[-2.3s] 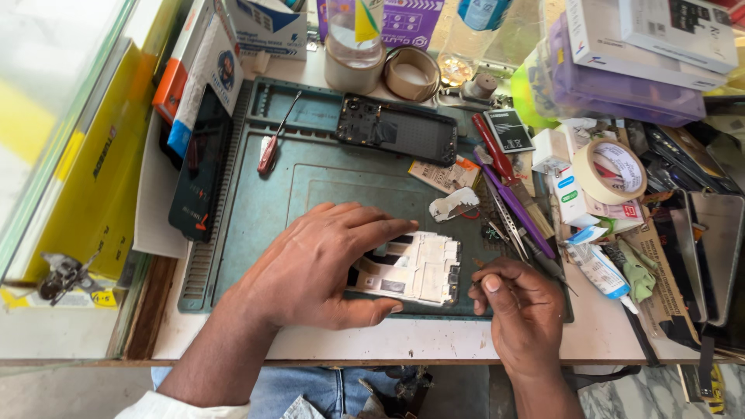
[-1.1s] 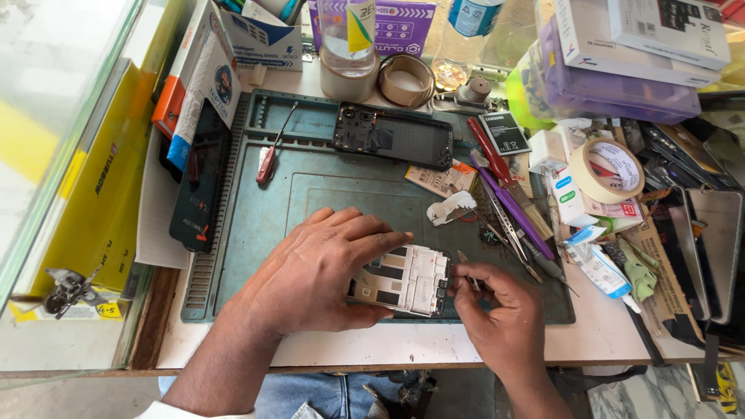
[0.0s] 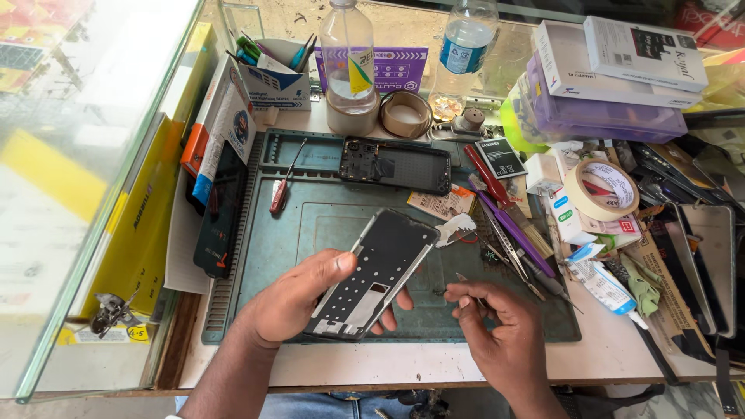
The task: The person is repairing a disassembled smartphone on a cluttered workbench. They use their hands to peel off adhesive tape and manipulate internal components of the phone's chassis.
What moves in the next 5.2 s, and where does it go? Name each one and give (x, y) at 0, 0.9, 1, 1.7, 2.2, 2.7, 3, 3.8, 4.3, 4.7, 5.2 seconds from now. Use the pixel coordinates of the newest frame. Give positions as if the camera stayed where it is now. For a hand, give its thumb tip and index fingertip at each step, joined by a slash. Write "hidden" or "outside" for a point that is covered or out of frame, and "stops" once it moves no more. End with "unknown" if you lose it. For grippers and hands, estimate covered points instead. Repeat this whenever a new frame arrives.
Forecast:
phone chassis plate, silver and black: (372, 275) (400, 304) (398, 303) (395, 307) (395, 306) (396, 310) (398, 306) (403, 282) (398, 287) (390, 294) (389, 296)
small metal blade: (468, 285) (470, 281) (467, 282) (464, 281) (464, 281) hidden hidden hidden hidden hidden (449, 293)
left hand: (349, 252)/(399, 283) (387, 349)/(406, 261) (383, 346)/(404, 261) (379, 349)/(398, 267) (378, 347)/(400, 268) (381, 348)/(399, 269) (391, 341)/(404, 283) (415, 354)/(405, 229) (399, 331)/(402, 234) (384, 339)/(397, 253) (386, 337)/(395, 258)
right hand: (462, 299)/(453, 286) (465, 297)/(458, 283) (458, 301)/(455, 283) (457, 303)/(453, 284) (457, 305)/(455, 285) (454, 310)/(457, 281) (462, 307)/(464, 287) (461, 311)/(465, 297) (480, 299)/(474, 278) (469, 298)/(477, 262) (450, 296)/(454, 270)

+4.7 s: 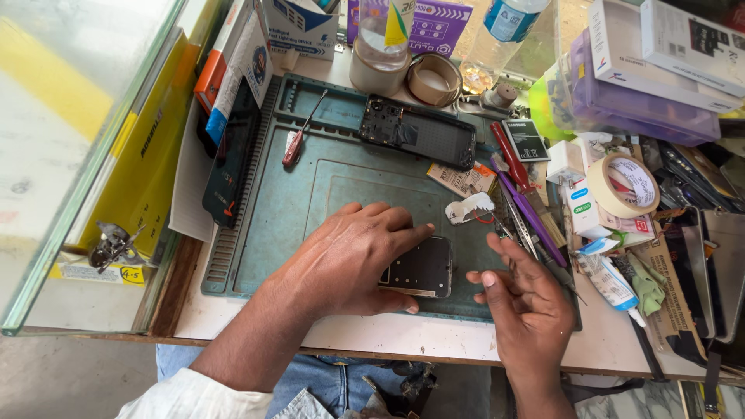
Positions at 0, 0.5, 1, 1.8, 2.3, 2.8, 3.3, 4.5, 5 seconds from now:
small metal blade: hidden (470, 273) (456, 275) (453, 270) (449, 273) (479, 283) hidden hidden hidden
left hand: (403, 311)/(427, 226) (405, 309)/(423, 231) (410, 309)/(419, 236) (407, 311)/(420, 242) (405, 312)/(418, 247) (413, 313)/(418, 231) (422, 316)/(403, 240) (429, 320)/(402, 262) (427, 319)/(400, 264)
right hand: (493, 281)/(506, 246) (471, 277)/(478, 251) (460, 275)/(463, 258) (459, 264)/(458, 253) (451, 268)/(444, 256) (464, 283)/(467, 269) (458, 277)/(466, 269) (466, 283)/(473, 281) (462, 282)/(467, 273)

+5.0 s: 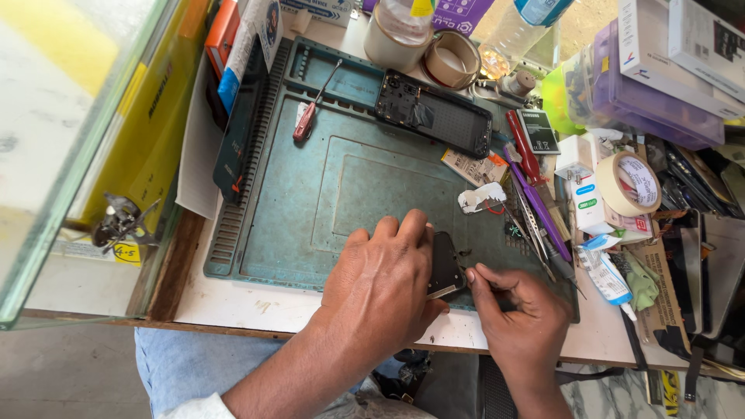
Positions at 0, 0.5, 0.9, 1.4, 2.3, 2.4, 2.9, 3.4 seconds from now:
small metal blade: hidden hidden (467, 274) (460, 278) (490, 280) (489, 279) hidden hidden
left hand: (440, 314)/(413, 254) (442, 316)/(413, 250) (441, 315)/(412, 261) (442, 313)/(420, 243) (443, 317)/(419, 235) (445, 315)/(421, 235) (445, 318)/(420, 237) (447, 317)/(430, 228)
right hand: (474, 275)/(480, 266) (474, 277)/(482, 267) (472, 277)/(485, 255) (466, 285)/(474, 276) (481, 280)/(484, 267) (479, 279)/(482, 266) (475, 274)/(482, 266) (523, 258)/(526, 249)

